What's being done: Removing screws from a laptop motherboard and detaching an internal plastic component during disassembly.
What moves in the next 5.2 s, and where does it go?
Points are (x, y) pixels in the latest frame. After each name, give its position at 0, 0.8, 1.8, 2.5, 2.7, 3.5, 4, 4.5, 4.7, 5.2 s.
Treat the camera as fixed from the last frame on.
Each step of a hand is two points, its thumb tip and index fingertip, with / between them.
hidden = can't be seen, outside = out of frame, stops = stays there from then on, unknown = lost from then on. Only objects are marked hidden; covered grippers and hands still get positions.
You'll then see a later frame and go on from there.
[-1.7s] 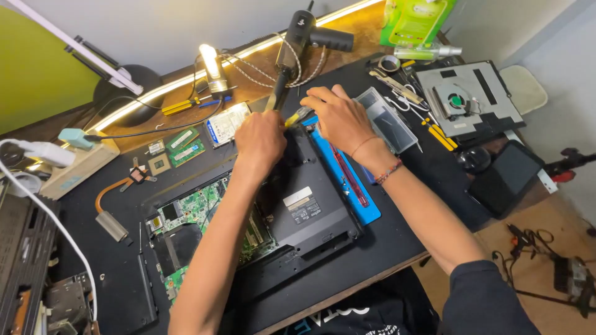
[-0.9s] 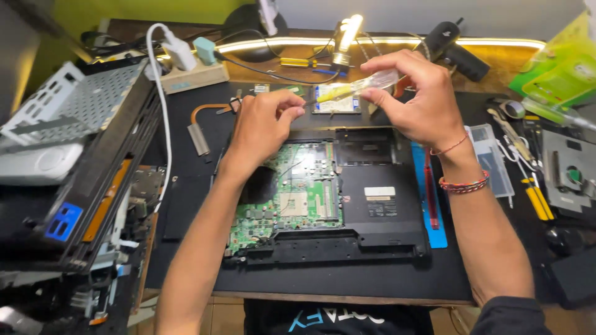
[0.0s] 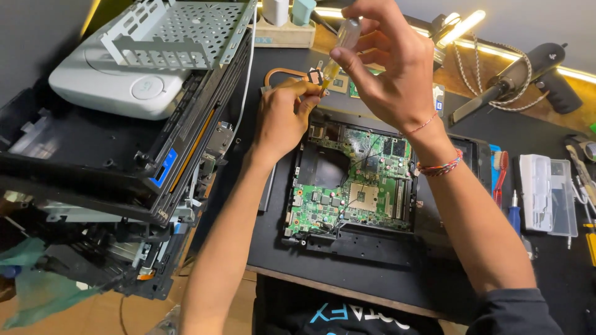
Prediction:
yellow screwdriver with clear handle: (338, 56) (407, 59) outside outside (583, 97) (449, 98) (455, 98) (445, 97) (435, 101) (432, 102)
reversible metal screwdriver shaft: hidden (362, 90) (553, 155) (547, 149) (520, 130) (389, 102) (388, 103) (355, 80) (351, 87) (345, 88)
left hand: (317, 98)/(325, 91) (328, 105)/(338, 94) (509, 145)/(526, 138) (506, 136)/(522, 134) (468, 131)/(498, 135) (367, 102)/(368, 115) (370, 104)/(373, 108) (359, 83)/(369, 83) (356, 88)/(365, 86) (350, 87)/(361, 85)
right hand: (330, 48)/(348, 20) (418, 40)/(446, 17) outside outside outside (474, 87)/(496, 84) (494, 82)/(506, 79) (472, 95)/(491, 87) (462, 103)/(476, 93) (460, 106)/(472, 95)

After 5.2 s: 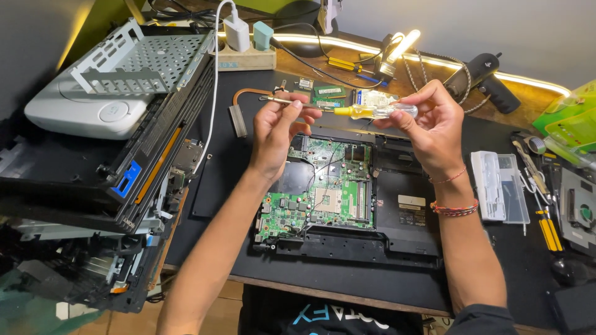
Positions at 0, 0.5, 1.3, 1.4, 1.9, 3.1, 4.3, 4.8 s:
yellow screwdriver with clear handle: (371, 111) (361, 117) (319, 93) (305, 90) (286, 81) (279, 78) (278, 74) (281, 79)
reversible metal screwdriver shaft: (294, 103) (304, 114) hidden hidden hidden hidden hidden hidden
left hand: (298, 102)/(308, 100) (316, 107)/(324, 106) (301, 117)/(300, 112) (299, 115)/(296, 112) (285, 108)/(283, 104) (274, 106)/(283, 104) (279, 105)/(277, 104) (277, 104)/(277, 103)
right hand: (392, 112)/(403, 103) (385, 118)/(395, 109) (323, 89)/(335, 67) (299, 82)/(306, 59) (273, 73)/(279, 53) (261, 68)/(283, 50) (278, 70)/(268, 53) (274, 66)/(292, 65)

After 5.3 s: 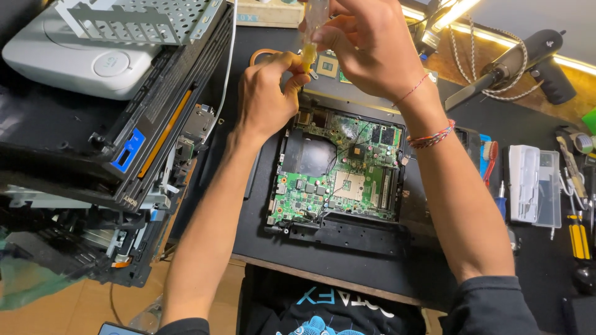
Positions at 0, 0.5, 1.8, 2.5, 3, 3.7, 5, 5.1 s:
yellow screwdriver with clear handle: (312, 39) (316, 41) (318, 34) (284, 51) (365, 28) (461, 101) (488, 115) (488, 115)
reversible metal screwdriver shaft: hidden hidden hidden hidden (315, 60) (418, 102) (447, 117) (447, 117)
left hand: (306, 72)/(302, 72) (311, 71)/(305, 68) (329, 59)/(296, 66) (315, 57)/(308, 63) (279, 45)/(285, 30) (430, 100)/(435, 97) (531, 218)/(525, 193) (546, 215)/(538, 196)
right hand: (322, 29)/(328, 34) (335, 23)/(332, 19) (299, 18)/(303, 2) (299, 56)/(303, 4) outside (503, 89)/(507, 82) outside outside

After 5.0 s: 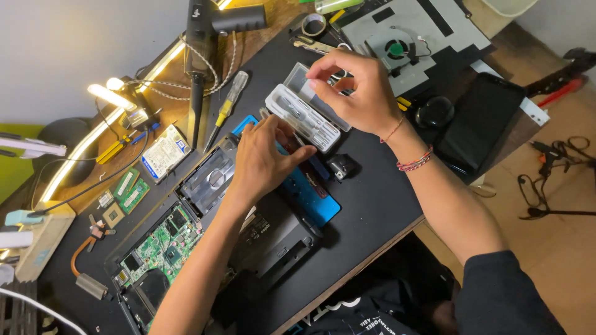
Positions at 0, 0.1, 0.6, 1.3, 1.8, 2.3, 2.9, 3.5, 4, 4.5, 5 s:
blue precision screwdriver: (319, 167) (319, 167) (326, 112) (370, 51) (369, 50) (334, 87) (320, 112) (264, 157) (156, 211) (102, 231) (87, 236)
left hand: (315, 151)/(289, 141) (312, 144)/(293, 137) (317, 111)/(308, 111) (338, 110)/(342, 114) (362, 114)/(370, 116) (310, 72)/(309, 67) (277, 116)/(275, 110) (200, 208)/(186, 194) (23, 289)/(7, 281) (43, 293)/(42, 286) (47, 292)/(49, 284)
right hand: (313, 80)/(310, 82) (313, 84)/(310, 85) (305, 128)/(309, 120) (360, 53)/(360, 60) (363, 49)/(360, 53) (320, 89)/(323, 89) (297, 122)/(300, 122) (233, 189)/(234, 187) (122, 255)/(117, 234) (69, 277)/(69, 260) (60, 284)/(62, 271)

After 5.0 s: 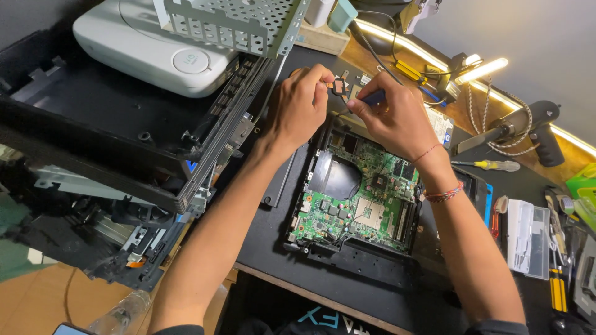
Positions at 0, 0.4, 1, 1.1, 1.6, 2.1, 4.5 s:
blue precision screwdriver: (372, 98) (364, 99) (357, 96) (357, 95) (352, 103) (349, 97) hidden
left hand: (320, 84)/(330, 83) (318, 86)/(330, 85) (323, 104)/(334, 100) (336, 118)/(338, 110) (345, 115)/(345, 120) (350, 112)/(349, 115) (373, 108)/(355, 102)
right hand: (352, 104)/(362, 98) (346, 102)/(360, 106) (346, 106)/(351, 101) (349, 106)/(352, 103) (346, 115)/(350, 110) (358, 105)/(356, 92) unknown

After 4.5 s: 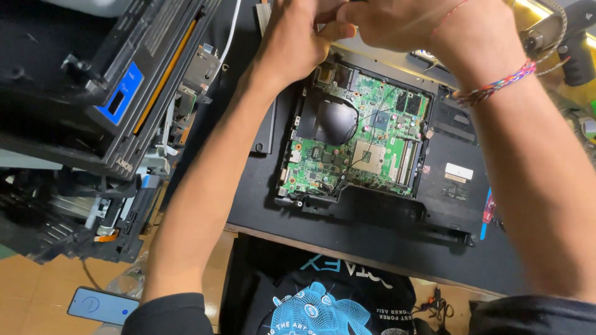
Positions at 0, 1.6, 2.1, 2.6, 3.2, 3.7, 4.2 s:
blue precision screwdriver: hidden (328, 19) (338, 14) (345, 10) outside (349, 1) (349, 3)
left hand: (361, 27)/(338, 22) (351, 37)/(326, 43) (355, 41)/(338, 46) (347, 30)/(342, 25) (359, 34)/(327, 22) (343, 32)/(336, 15) (346, 34)/(336, 26)

